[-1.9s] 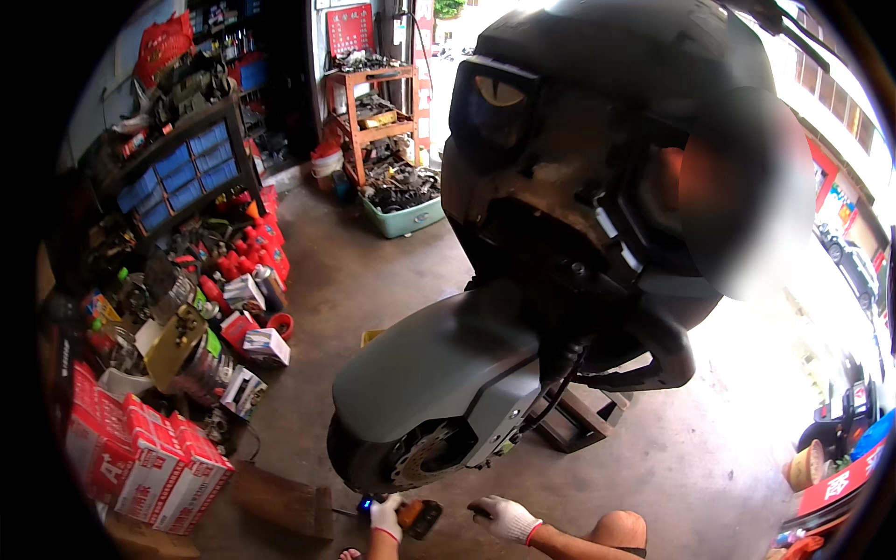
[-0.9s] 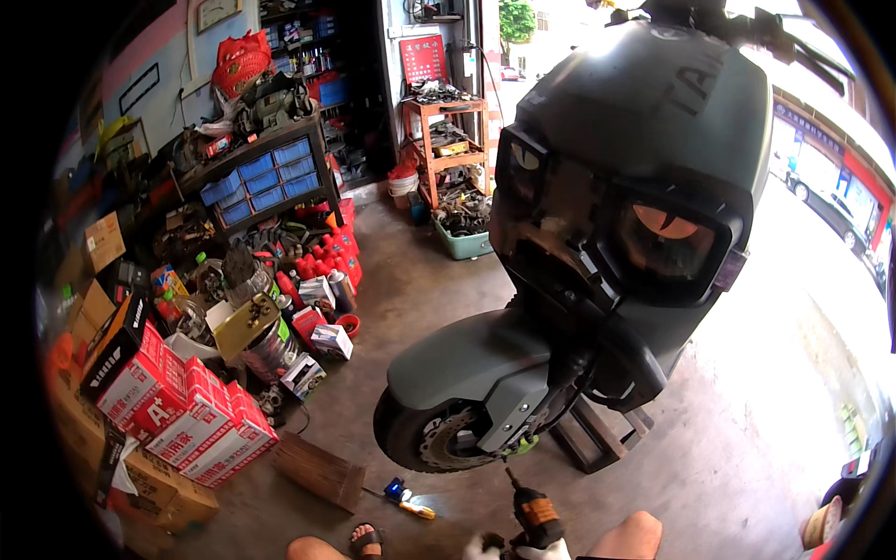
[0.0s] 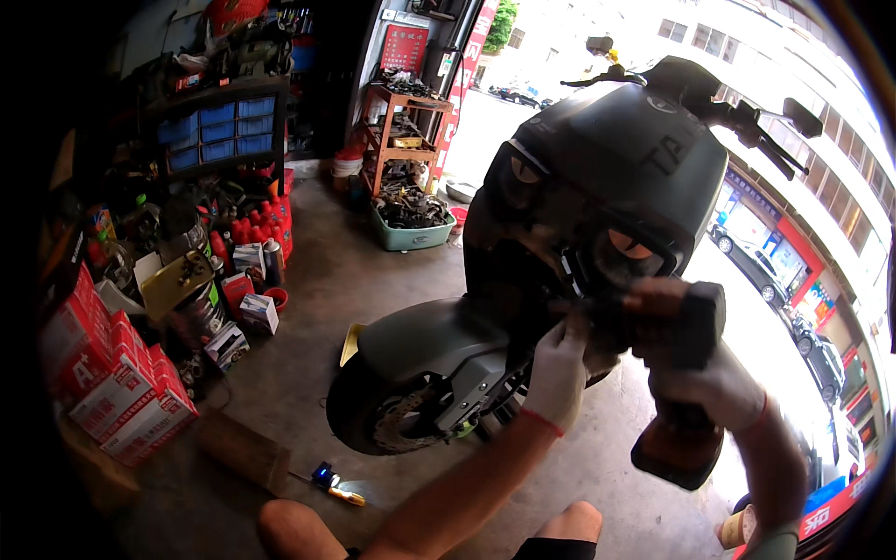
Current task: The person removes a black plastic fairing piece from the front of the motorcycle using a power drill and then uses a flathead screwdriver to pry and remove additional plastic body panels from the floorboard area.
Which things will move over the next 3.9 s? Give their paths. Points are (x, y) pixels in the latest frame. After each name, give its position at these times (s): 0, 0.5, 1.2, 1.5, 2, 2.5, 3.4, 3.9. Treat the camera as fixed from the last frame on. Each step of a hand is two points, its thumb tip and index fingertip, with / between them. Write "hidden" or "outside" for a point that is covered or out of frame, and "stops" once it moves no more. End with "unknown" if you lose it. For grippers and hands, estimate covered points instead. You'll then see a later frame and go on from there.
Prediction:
orange and black cordless impact driver: (669, 350) (641, 257) (611, 208) (614, 209) (611, 206) (610, 202) (620, 217) (653, 244)
left hand: (575, 308)/(600, 311) (556, 273)/(575, 284) (559, 251)/(554, 216) (560, 255)/(556, 224) (559, 255)/(554, 224) (558, 253)/(554, 227) (530, 284)/(531, 260) (530, 284)/(536, 265)
right hand: (667, 387)/(652, 343) (635, 277)/(625, 277) (634, 254)/(594, 235) (638, 251)/(605, 237) (633, 247)/(597, 230) (637, 244)/(597, 233) (638, 268)/(601, 244) (662, 284)/(624, 260)

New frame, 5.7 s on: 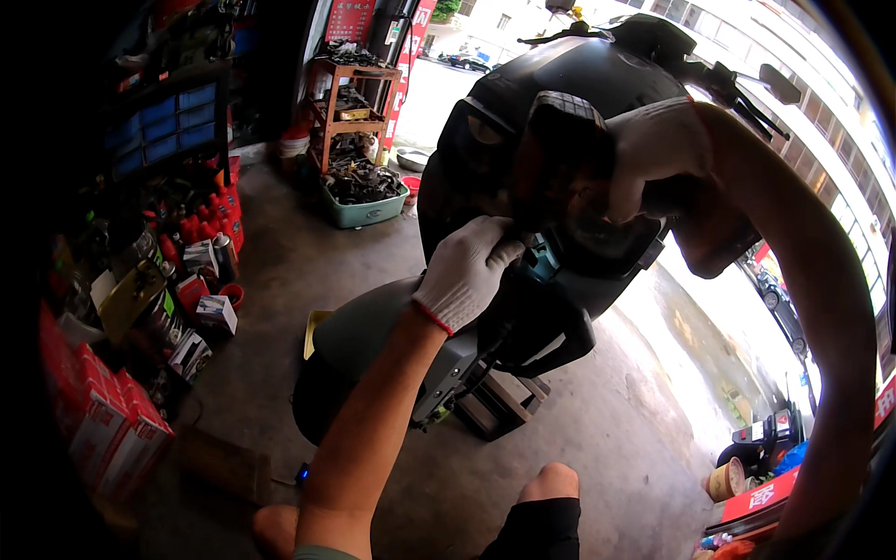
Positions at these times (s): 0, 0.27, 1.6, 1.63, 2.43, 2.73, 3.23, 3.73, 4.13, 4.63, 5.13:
orange and black cordless impact driver: (591, 171) (593, 168) (597, 179) (599, 183) (590, 446) (515, 479) (510, 482) (503, 484) (496, 471) (471, 430) (454, 412)
scooter front wheel with grey fender: (347, 357) (347, 357) (347, 357) (347, 357) (347, 357) (347, 357) (347, 357) (347, 357) (347, 357) (347, 357) (393, 365)
left hand: (515, 241)/(514, 234) (517, 241)/(513, 232) (518, 262)/(507, 249) (517, 263)/(507, 250) (506, 258)/(496, 247) (508, 253)/(493, 247) (508, 254)/(495, 247) (504, 259)/(483, 248) (476, 352)/(478, 351) (310, 458)/(313, 456) (295, 409)/(282, 388)
right hand: (631, 222)/(571, 202) (622, 215)/(568, 202) (636, 228)/(588, 210) (636, 231)/(591, 212) (577, 480)/(577, 440) (502, 502)/(501, 478) (491, 500)/(495, 477) (486, 499)/(490, 479) (476, 492)/(483, 477) (459, 448)/(479, 428) (445, 422)/(461, 409)

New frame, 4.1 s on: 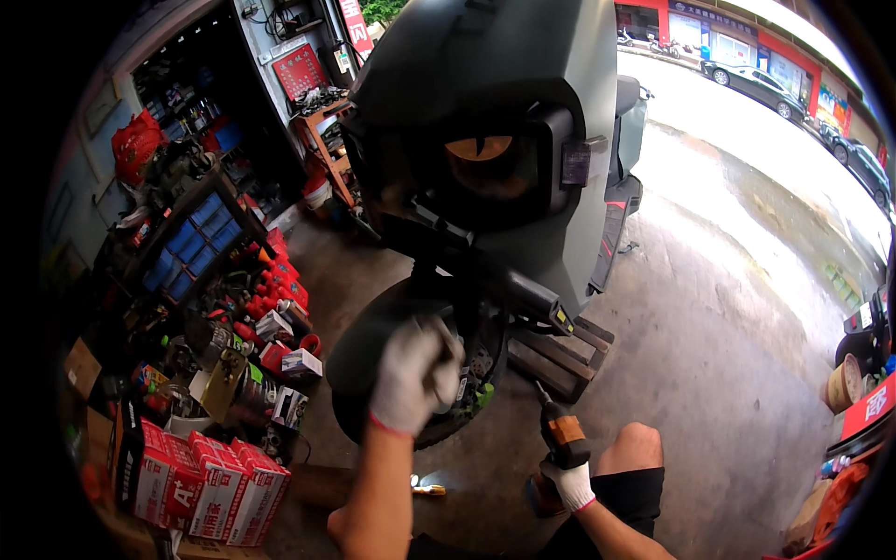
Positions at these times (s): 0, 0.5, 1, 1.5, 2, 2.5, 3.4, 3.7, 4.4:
orange and black cordless impact driver: (560, 441) (530, 401) (512, 386) (506, 382) (508, 376) (508, 375) (520, 377) stops
scooter front wheel with grey fender: (385, 357) (385, 357) (421, 364) (426, 379) (409, 370) (430, 375) stops
left hand: (438, 345)/(445, 341) (371, 463)/(374, 461) (341, 426)/(340, 411) (365, 466)/(340, 433) (361, 464)/(335, 434) (424, 486)/(417, 466) (577, 310)/(557, 333) (576, 308)/(557, 329) (569, 312)/(551, 328)
right hand: (541, 466)/(547, 449) (523, 423)/(539, 399) (506, 400)/(520, 382) (505, 388)/(516, 371) (498, 379)/(513, 365) (496, 378)/(508, 366) (492, 376)/(500, 371) stops

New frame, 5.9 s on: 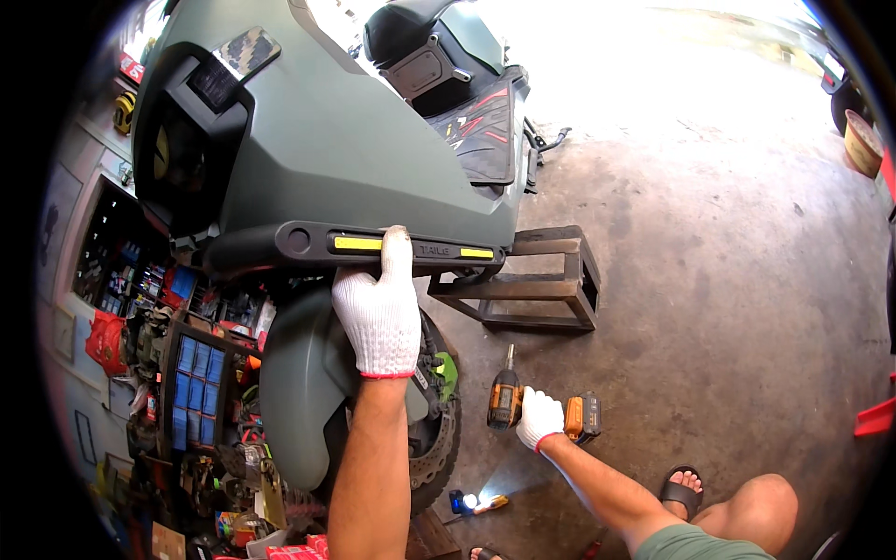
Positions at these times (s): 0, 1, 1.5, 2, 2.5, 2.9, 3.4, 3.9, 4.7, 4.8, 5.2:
orange and black cordless impact driver: (518, 403) (485, 447) (485, 447) (485, 447) (485, 447) (485, 447) (485, 447) (485, 447) hidden hidden hidden
black fairing guard with yellow reflectors: (361, 248) (363, 252) (347, 295) (442, 429) (540, 411) (591, 382) (608, 422) (610, 395) hidden hidden hidden
left hand: (395, 230)/(398, 246) (392, 231)/(403, 258) (395, 264)/(405, 270) (513, 414)/(498, 388) (544, 490)/(535, 470) (615, 440)/(610, 417) (611, 380)/(632, 379) (565, 535)/(573, 526) (398, 376)/(392, 374) (396, 383)/(391, 381) (465, 501)/(466, 502)
right hand: (523, 416)/(529, 398) (460, 266)/(454, 261) (483, 259)/(470, 255) (487, 392)/(483, 401) (614, 462)/(621, 463) (620, 392)/(614, 407) (611, 417)/(614, 439) (633, 372)/(640, 414) (688, 413)/(697, 408) (680, 416)/(690, 411) (611, 444)/(625, 441)

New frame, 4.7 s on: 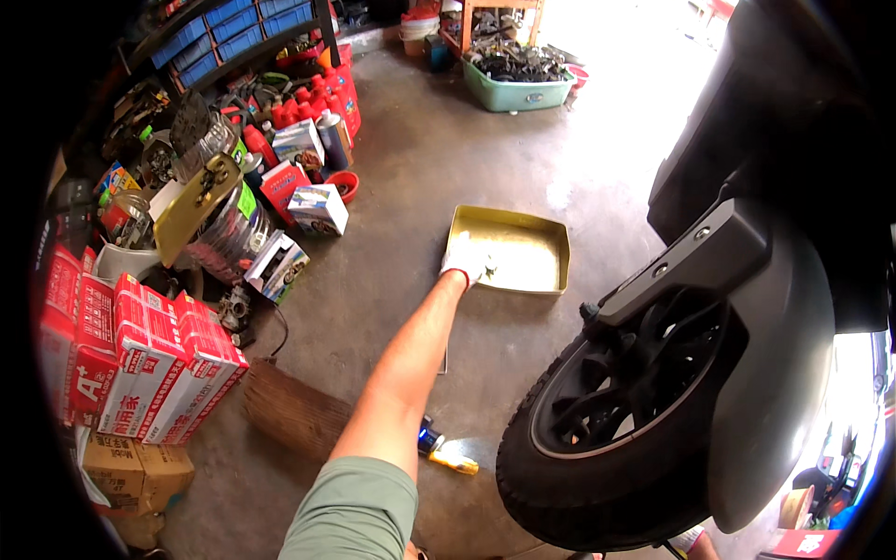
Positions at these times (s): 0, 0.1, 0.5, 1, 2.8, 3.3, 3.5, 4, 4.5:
black fairing guard with yellow reflectors: hidden hidden hidden (611, 532) hidden hidden (615, 529) (616, 529) (582, 509)
small blue and black headlamp: (427, 438) (427, 438) (428, 440) (435, 445) (427, 429) (428, 429) (431, 431) (415, 384) (386, 325)
left hand: (480, 245)/(469, 233) (471, 249)/(461, 237) (423, 435)/(415, 430) (432, 438)/(439, 425) (416, 431)/(420, 411) (416, 431)/(419, 409) (427, 442)/(425, 408) (416, 395)/(405, 384) (379, 316)/(369, 310)
right hand: (649, 522)/(648, 522) (650, 521)/(648, 522) (629, 511)/(628, 514) (603, 519)/(605, 523) unknown

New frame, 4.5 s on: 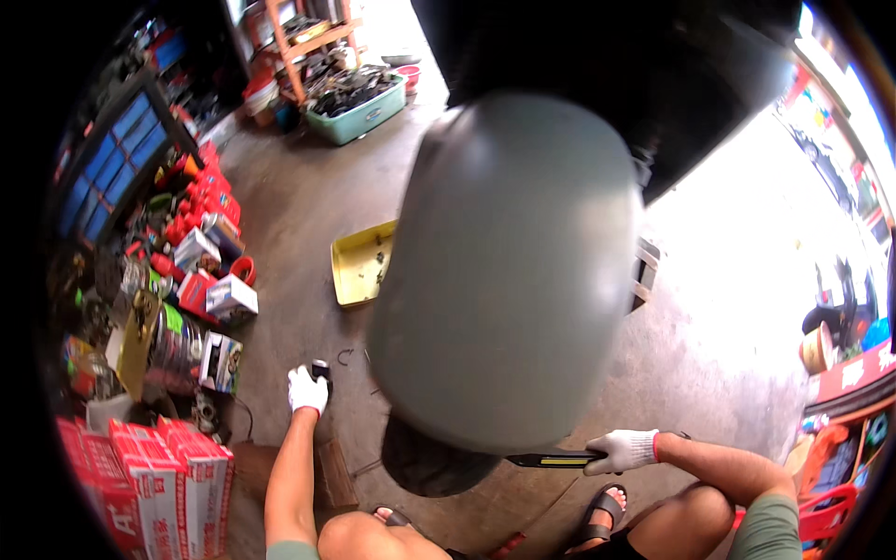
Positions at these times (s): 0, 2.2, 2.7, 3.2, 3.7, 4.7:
black fairing guard with yellow reflectors: (557, 459) outside hidden hidden hidden hidden
left hand: (311, 367)/(304, 365) outside unknown
right hand: (586, 472)/(598, 466) outside unknown

